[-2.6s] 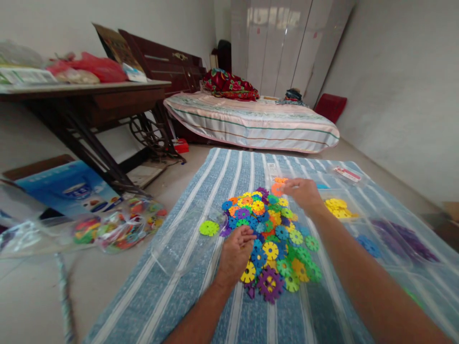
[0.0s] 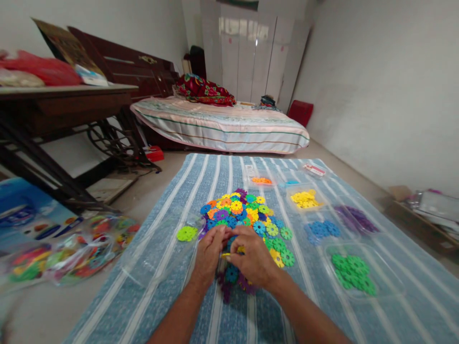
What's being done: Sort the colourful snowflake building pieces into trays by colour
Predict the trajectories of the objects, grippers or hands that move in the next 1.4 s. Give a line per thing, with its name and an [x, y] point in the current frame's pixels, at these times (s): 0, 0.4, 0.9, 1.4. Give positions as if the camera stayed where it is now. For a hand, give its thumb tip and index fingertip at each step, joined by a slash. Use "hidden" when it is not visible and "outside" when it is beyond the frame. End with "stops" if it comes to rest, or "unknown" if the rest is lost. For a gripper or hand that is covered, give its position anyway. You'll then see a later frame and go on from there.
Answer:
yellow snowflake piece: [231, 254] [286, 226] [307, 197] hidden
left hand: [226, 228]/[229, 229] [234, 240]/[229, 230] stops
right hand: [231, 254]/[232, 260] [286, 222]/[294, 227] [307, 191]/[312, 197] [242, 240]/[241, 241]

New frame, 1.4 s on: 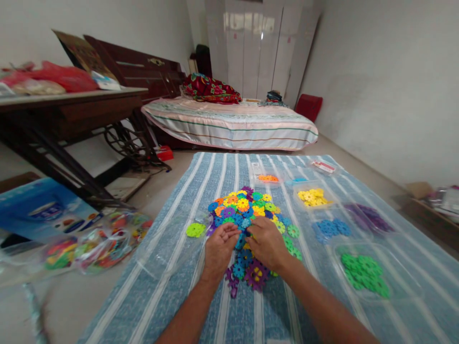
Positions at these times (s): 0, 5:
right hand: [248, 237]/[247, 238] [254, 272]/[254, 263]

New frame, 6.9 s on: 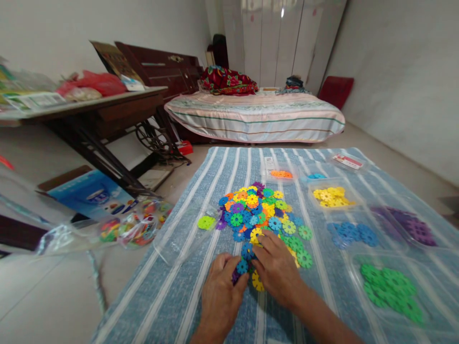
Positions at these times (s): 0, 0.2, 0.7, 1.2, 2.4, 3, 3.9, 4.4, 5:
blue snowflake piece: [242, 267] [245, 263] [311, 180] hidden hidden hidden hidden hidden hidden
purple snowflake piece: [235, 275] [237, 274] [237, 272] [242, 275] [402, 235] hidden hidden hidden hidden
blue snowflake piece: hidden hidden hidden hidden hidden [266, 234] [271, 230] [296, 222] hidden
left hand: [242, 273]/[244, 260] [240, 270]/[244, 258] [242, 274]/[238, 259] [243, 277]/[242, 269] [248, 266]/[249, 259] [255, 240]/[256, 227] [256, 245]/[253, 244] stops
right hand: [258, 259]/[252, 257] [250, 265]/[244, 264] [303, 181]/[303, 184] [266, 244]/[263, 244] [384, 226]/[384, 227] [267, 239]/[263, 232] [277, 231]/[275, 238] [306, 226]/[302, 229] [292, 244]/[288, 237]

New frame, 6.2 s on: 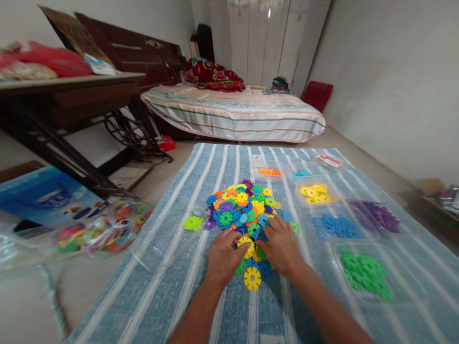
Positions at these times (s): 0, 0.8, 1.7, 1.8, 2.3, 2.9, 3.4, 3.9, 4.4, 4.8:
blue snowflake piece: [263, 234] [335, 225] hidden hidden hidden hidden hidden hidden hidden hidden
yellow snowflake piece: hidden hidden [254, 247] [263, 232] hidden hidden hidden hidden hidden hidden
green snowflake piece: hidden hidden hidden [266, 257] [266, 257] [299, 253] hidden hidden hidden hidden
yellow snowflake piece: hidden hidden hidden hidden hidden [265, 251] [265, 251] [262, 253] [318, 202] hidden
right hand: [260, 240]/[263, 234] [323, 221]/[323, 220] [260, 241]/[261, 248] [274, 226]/[274, 233] [267, 252]/[266, 247] [294, 250]/[294, 258] [308, 258]/[308, 261] [261, 258]/[259, 256] [310, 204]/[309, 205] [276, 255]/[273, 252]

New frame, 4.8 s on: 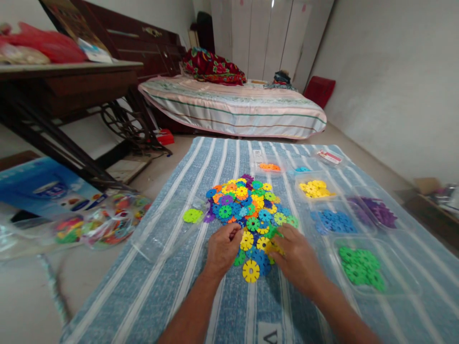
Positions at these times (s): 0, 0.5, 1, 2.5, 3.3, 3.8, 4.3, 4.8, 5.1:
yellow snowflake piece: [272, 252] [272, 255] [284, 223] hidden hidden hidden hidden hidden hidden
blue snowflake piece: [263, 266] [263, 266] [263, 266] [258, 263] [322, 227] hidden hidden hidden hidden
blue snowflake piece: hidden hidden hidden hidden [263, 262] [262, 262] [332, 223] hidden hidden
right hand: [274, 248]/[271, 245] [275, 252]/[274, 260] [284, 222]/[279, 218] [256, 269]/[254, 250] [313, 225]/[314, 220] [264, 265]/[261, 255] [319, 221]/[319, 219] [258, 247]/[258, 236] [263, 240]/[263, 244]

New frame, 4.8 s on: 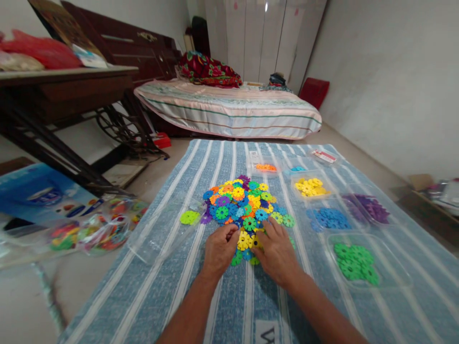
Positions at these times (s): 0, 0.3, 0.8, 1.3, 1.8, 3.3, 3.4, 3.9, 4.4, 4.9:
yellow snowflake piece: [257, 241] [257, 244] [281, 220] hidden hidden hidden hidden hidden hidden hidden
left hand: [238, 232]/[240, 234] [238, 231]/[240, 234] [237, 231]/[239, 233] [255, 242]/[256, 241] [269, 266]/[270, 260] [246, 245]/[249, 239] [243, 245]/[245, 238] [244, 245]/[245, 237] [252, 248]/[252, 242] [245, 242]/[240, 251]
right hand: [256, 247]/[256, 236] [260, 239]/[261, 244] [281, 220]/[279, 217] [271, 259]/[264, 251] [271, 254]/[271, 261] [279, 221]/[275, 220] [282, 220]/[277, 219] [284, 220]/[280, 220] stops

